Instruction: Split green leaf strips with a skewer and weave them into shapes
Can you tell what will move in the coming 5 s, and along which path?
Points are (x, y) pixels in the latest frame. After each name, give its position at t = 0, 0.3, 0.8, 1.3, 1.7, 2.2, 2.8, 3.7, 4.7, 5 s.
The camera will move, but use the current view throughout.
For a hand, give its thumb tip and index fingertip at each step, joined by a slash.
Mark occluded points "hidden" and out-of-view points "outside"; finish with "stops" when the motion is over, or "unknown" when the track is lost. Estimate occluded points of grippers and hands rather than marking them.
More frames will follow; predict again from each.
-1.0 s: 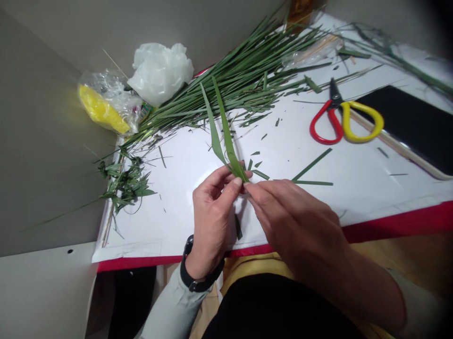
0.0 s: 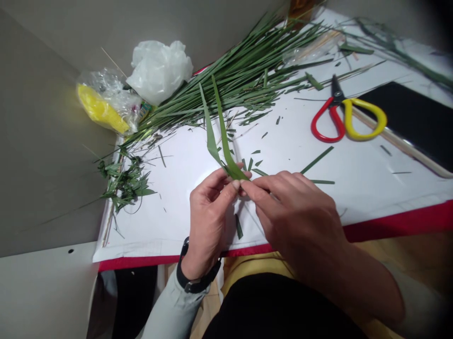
split green palm leaf strip: (234, 169) (234, 172) (231, 172) (234, 174) (235, 173) (235, 171) (233, 170) (229, 167) (218, 155) (214, 152)
left hand: (244, 180)/(245, 167) (242, 181)/(245, 170) (240, 179)/(242, 169) (242, 183)/(246, 170) (242, 183)/(246, 171) (244, 179)/(244, 171) (243, 179)/(246, 174) (241, 172)/(237, 175) (232, 164)/(225, 166) (228, 164)/(221, 167)
right hand: (256, 193)/(243, 184) (259, 204)/(244, 187) (277, 224)/(252, 197) (273, 214)/(247, 191) (275, 216)/(250, 191) (281, 211)/(252, 190) (277, 219)/(247, 194) (270, 201)/(258, 199) (243, 207)/(239, 188) (243, 211)/(237, 197)

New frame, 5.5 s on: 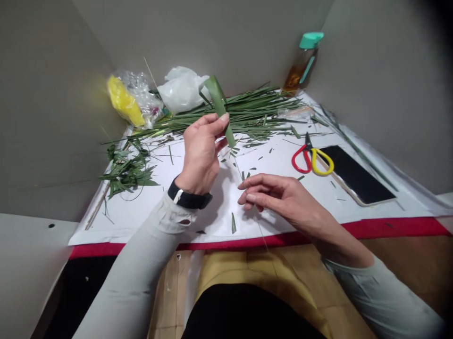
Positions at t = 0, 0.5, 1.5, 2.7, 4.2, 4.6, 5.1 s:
split green palm leaf strip: (219, 105) (222, 48) (217, 36) (230, 42) (230, 110) (236, 121) (240, 111)
scissors with red and yellow handles: (310, 153) (310, 153) hidden (279, 178) (333, 148) stops
left hand: (231, 113)/(224, 120) (232, 52)/(214, 57) (224, 54)/(219, 49) (234, 57)/(229, 56) (241, 128)/(234, 125) (239, 145)/(238, 147) (230, 145)/(236, 142)
right hand: (244, 193)/(240, 189) (262, 193)/(257, 197) unknown

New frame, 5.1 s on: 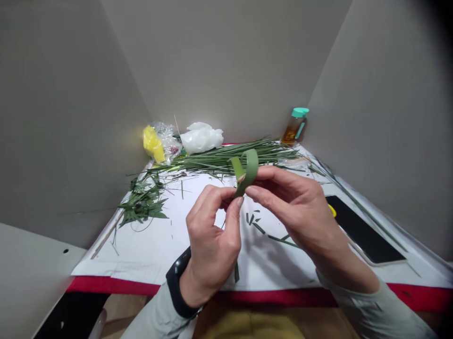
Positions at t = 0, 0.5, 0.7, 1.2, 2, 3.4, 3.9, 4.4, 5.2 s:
split green palm leaf strip: (246, 179) (242, 199) (235, 200) (225, 195) (217, 189) (228, 148) (234, 161) (234, 163) (227, 160)
left hand: (238, 200)/(243, 199) (235, 217)/(238, 222) (230, 216)/(235, 221) (221, 209)/(231, 226) (212, 210)/(215, 215) (222, 155)/(227, 152) (232, 167)/(236, 169) (235, 177)/(238, 177) (228, 174)/(230, 176)
right hand: (245, 192)/(240, 178) (238, 211)/(232, 201) (229, 215)/(225, 199) (216, 211)/(216, 196) (220, 185)/(227, 169) (262, 208)/(243, 209) (263, 202)/(242, 192) (257, 176)/(240, 166) (269, 185)/(269, 165)

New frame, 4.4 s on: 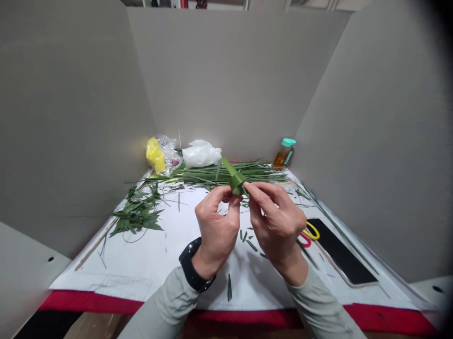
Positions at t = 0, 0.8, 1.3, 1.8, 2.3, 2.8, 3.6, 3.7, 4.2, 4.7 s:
split green palm leaf strip: (237, 182) (232, 179) (238, 183) (252, 192) (243, 187) (249, 207) (246, 205) (246, 206) (248, 207) (248, 202)
left hand: (237, 194)/(239, 194) (231, 191)/(233, 192) (235, 194)/(236, 196) (247, 204)/(246, 207) (242, 200)/(242, 202) (244, 211)/(247, 222) (236, 215)/(242, 216) (238, 217)/(242, 217) (242, 221)/(246, 223) (240, 218)/(243, 220)
right hand: (255, 195)/(243, 185) (265, 203)/(267, 187) (316, 132)/(291, 146) (317, 166)/(287, 184) (280, 189)/(272, 190) (252, 210)/(258, 220) (247, 221)/(249, 226) (249, 218)/(250, 228) (252, 217)/(261, 240) (258, 211)/(249, 213)

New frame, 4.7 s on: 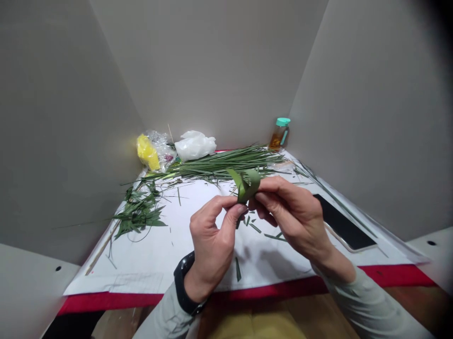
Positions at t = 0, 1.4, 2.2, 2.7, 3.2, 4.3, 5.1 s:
split green palm leaf strip: (246, 186) (236, 196) (236, 197) (232, 192) (239, 195) (243, 201) (250, 212)
left hand: (240, 204)/(244, 205) (235, 212)/(238, 212) (236, 207)/(237, 207) (232, 202)/(233, 202) (239, 210)/(239, 210) (240, 210)/(237, 206) (242, 219)/(239, 216)
right hand: (258, 194)/(248, 197) (250, 212)/(238, 180) (256, 214)/(239, 182) (254, 228)/(242, 194) (252, 225)/(249, 174) (249, 232)/(249, 241) (262, 226)/(256, 215)

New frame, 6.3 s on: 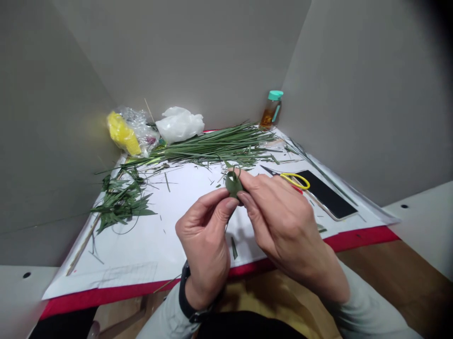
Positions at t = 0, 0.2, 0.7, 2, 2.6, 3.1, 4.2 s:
split green palm leaf strip: (234, 186) (234, 181) (225, 185) (245, 199) (250, 206) (257, 208) (237, 200)
left hand: (236, 195)/(229, 190) (232, 193)/(225, 188) (224, 188)/(216, 184) (241, 203)/(233, 194) (246, 212)/(248, 197) (254, 218)/(251, 203) (235, 200)/(233, 195)
right hand: (243, 195)/(229, 173) (245, 192)/(241, 169) (236, 208)/(229, 197) (248, 203)/(245, 199) (256, 206)/(251, 203) (255, 191)/(256, 167) (243, 220)/(247, 225)

